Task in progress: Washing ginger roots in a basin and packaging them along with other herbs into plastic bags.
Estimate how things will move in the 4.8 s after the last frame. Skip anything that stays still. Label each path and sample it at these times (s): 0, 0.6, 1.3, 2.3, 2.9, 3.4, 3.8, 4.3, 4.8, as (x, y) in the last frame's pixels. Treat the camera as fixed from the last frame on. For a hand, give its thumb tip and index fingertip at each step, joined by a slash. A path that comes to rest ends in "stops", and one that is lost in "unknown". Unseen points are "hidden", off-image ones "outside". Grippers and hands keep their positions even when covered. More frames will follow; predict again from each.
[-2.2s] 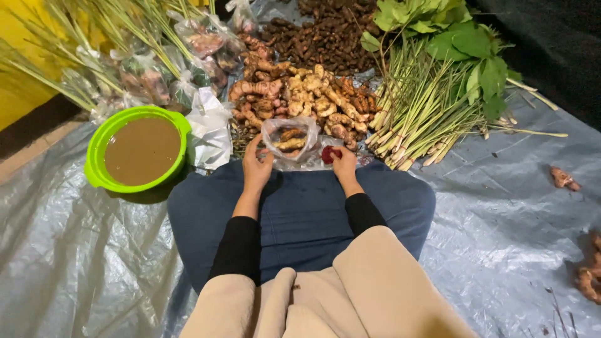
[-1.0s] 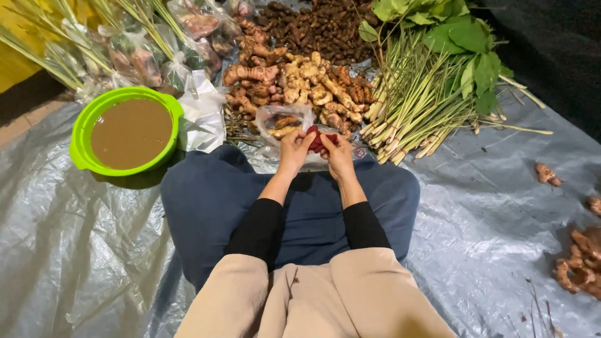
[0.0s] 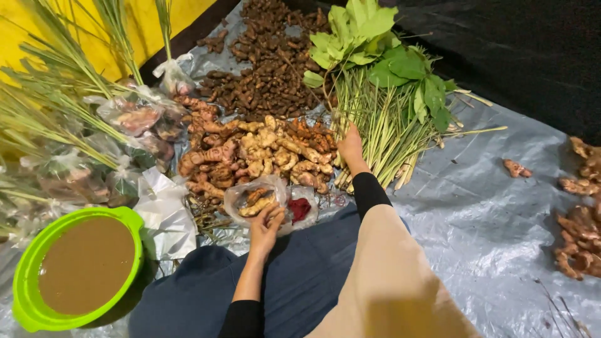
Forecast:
clear plastic bag of ginger: (255, 199) (257, 205) (254, 216) stops
leafy branch: (349, 42) (351, 48) (286, 76) (278, 112) (287, 101) (284, 109) (284, 112) (280, 111) (288, 110)
single green leaf: (313, 79) (313, 86) (213, 114) (227, 166) (270, 176) (334, 189) (347, 197) (343, 198) (330, 169)
left hand: (283, 215)/(277, 203) (284, 221)/(278, 210) (298, 190)/(295, 174) (297, 174)/(286, 166) (301, 155)/(304, 168) (293, 167)/(286, 157) (293, 166)/(288, 159) (294, 166)/(290, 161) (301, 164)/(298, 163)
right hand: (340, 142)/(352, 123) (337, 137)/(342, 129) (307, 192)/(304, 188) (314, 196)/(308, 190) (292, 161)/(273, 156) (321, 164)/(309, 155) (324, 173)/(321, 172) (327, 176)/(324, 172) (331, 144)/(329, 143)

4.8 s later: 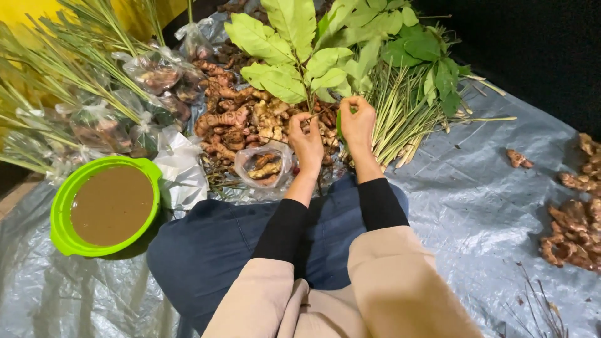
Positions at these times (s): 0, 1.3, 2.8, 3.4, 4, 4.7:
leafy branch: (304, 58) (308, 66) (320, 68) (305, 20) (397, 3) (387, 14)
single green leaf: (340, 127) (365, 104) (366, 141) (344, 182) (356, 117) (337, 138)
left hand: (313, 118)/(310, 117) (337, 130)/(306, 115) (334, 134)/(313, 118) (314, 78)/(304, 71) (301, 101)/(300, 90) (257, 143)/(255, 137)
right hand: (344, 102)/(342, 100) (364, 106)/(357, 98) (364, 107)/(365, 116) (332, 156)/(334, 145) (358, 81)/(363, 87) (325, 114)/(328, 116)

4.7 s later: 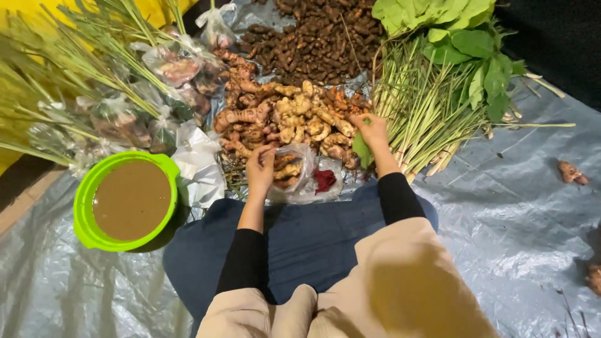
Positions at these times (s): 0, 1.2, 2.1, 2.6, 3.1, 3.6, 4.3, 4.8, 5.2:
clear plastic bag of ginger: (288, 169) (288, 169) (288, 169) (288, 169) (288, 169) (288, 169) (275, 184) stops
leafy branch: (427, 14) (427, 14) (301, 126) (364, 74) (384, 97) (353, 102) stops
single green leaf: (362, 148) (372, 148) (408, 155) (352, 159) (393, 127) (390, 150) (273, 167) (279, 180) (277, 174)
left hand: (273, 152)/(272, 145) (294, 163)/(289, 150) (323, 91)/(307, 80) (386, 102)/(358, 61) (315, 156)/(303, 133) (264, 168)/(253, 156) (259, 182)/(241, 173) (267, 180)/(260, 182) (256, 176)/(255, 174)
right hand: (351, 121)/(354, 123) (367, 121)/(386, 101) (443, 94)/(447, 83) (363, 116)/(368, 103) (388, 86)/(416, 82) (410, 117)/(408, 116) (282, 173)/(291, 157) (292, 175)/(294, 168) (287, 170)/(296, 162)

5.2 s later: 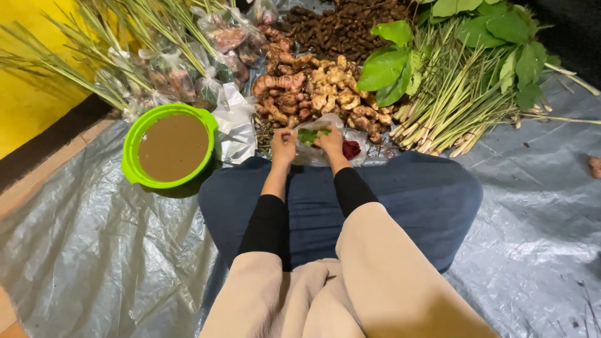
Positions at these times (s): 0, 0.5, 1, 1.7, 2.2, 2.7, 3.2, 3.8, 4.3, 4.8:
clear plastic bag of ginger: (312, 141) (319, 139) (324, 123) (308, 125) (312, 128) (320, 123) (318, 115) (322, 123) (319, 125) (316, 127)
single green leaf: (309, 136) (316, 137) (317, 137) (310, 143) (315, 143) (326, 136) hidden hidden hidden hidden
small bunch of lemongrass stalks: hidden hidden (444, 109) (328, 114) (297, 118) (298, 114) (296, 95) (300, 105) (303, 103) (305, 108)
left hand: (293, 132)/(291, 130) (294, 126)/(288, 122) (304, 128)/(298, 117) (298, 136)/(290, 128) (304, 132)/(295, 126) (306, 119)/(304, 131) (307, 124)/(305, 115) (317, 135)/(322, 128) (317, 134)/(321, 131) (319, 140)/(320, 131)
right hand: (319, 132)/(327, 127) (337, 126)/(335, 126) (413, 129)/(428, 127) (312, 135)/(321, 137) (329, 153)/(327, 143) (339, 134)/(341, 120) (312, 133)/(311, 118) (321, 132)/(319, 125) (328, 136)/(326, 136) (321, 127)/(324, 124)

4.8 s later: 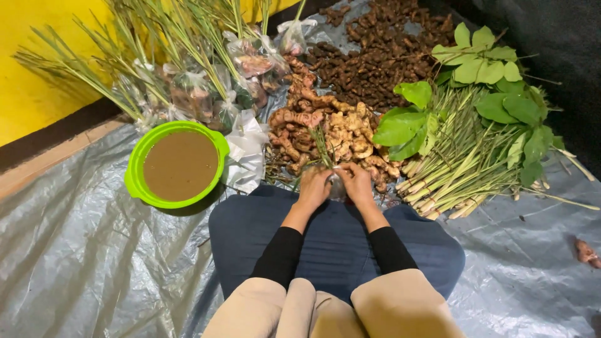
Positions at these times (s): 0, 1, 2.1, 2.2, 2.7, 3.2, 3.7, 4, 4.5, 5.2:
clear plastic bag of ginger: (333, 185) (323, 180) (331, 180) (333, 180) (327, 174) (324, 101) (306, 62) (283, 47) (281, 48) (288, 55)
single green leaf: hidden hidden hidden hidden hidden (332, 108) (315, 71) (288, 52) hidden hidden
small bunch of lemongrass stalks: (322, 150) (316, 153) (315, 147) (316, 147) (327, 151) (375, 64) (349, 43) (294, 39) (285, 42) (288, 39)
left hand: (330, 184)/(333, 175) (331, 187)/(322, 194) (340, 183)/(338, 176) (335, 183)/(337, 176) (336, 181)/(339, 176) (309, 158)/(310, 149) (313, 149)/(312, 141) (310, 145)/(308, 136) (309, 145)/(307, 136) (261, 127)/(259, 122)
right hand: (335, 173)/(338, 170) (340, 181)/(334, 175) (344, 179)/(345, 176) (344, 179)/(346, 176) (336, 180)/(339, 169) (344, 102)/(352, 102) (324, 61)/(339, 64) (301, 46)/(305, 33) (292, 49)/(304, 42) (294, 81)/(299, 61)

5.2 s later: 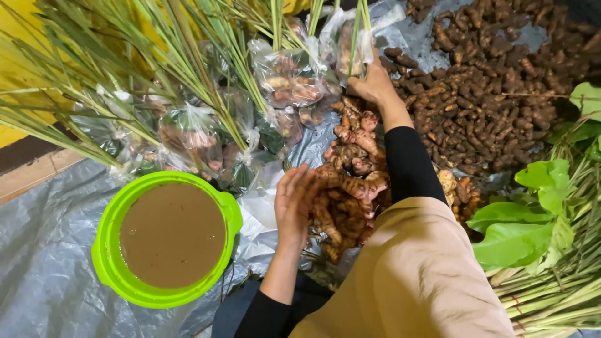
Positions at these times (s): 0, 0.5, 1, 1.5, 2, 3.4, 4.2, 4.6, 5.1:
clear plastic bag of ginger: (355, 45) (354, 40) (360, 40) outside stops
small bunch of lemongrass stalks: (362, 19) (364, 14) (379, 10) outside stops
empty translucent plastic bag: (260, 208) (260, 208) (260, 208) (260, 208) (260, 208) (260, 208) (298, 176) (297, 177) (290, 174)
left hand: (300, 186)/(297, 169) (295, 186)/(292, 169) (297, 186)/(294, 170) (293, 198)/(290, 187) (329, 210)/(320, 209) (300, 207)/(294, 207) (298, 198)/(294, 200) (287, 194)/(277, 188) (275, 194)/(272, 190)
right hand: (353, 82)/(366, 48) (348, 77)/(362, 57) (364, 90)/(370, 56) (439, 232)/(443, 216) (487, 323)/(489, 309) (470, 269)/(475, 257) (464, 262)/(467, 253) (459, 268)/(462, 259) (305, 232)/(288, 215)

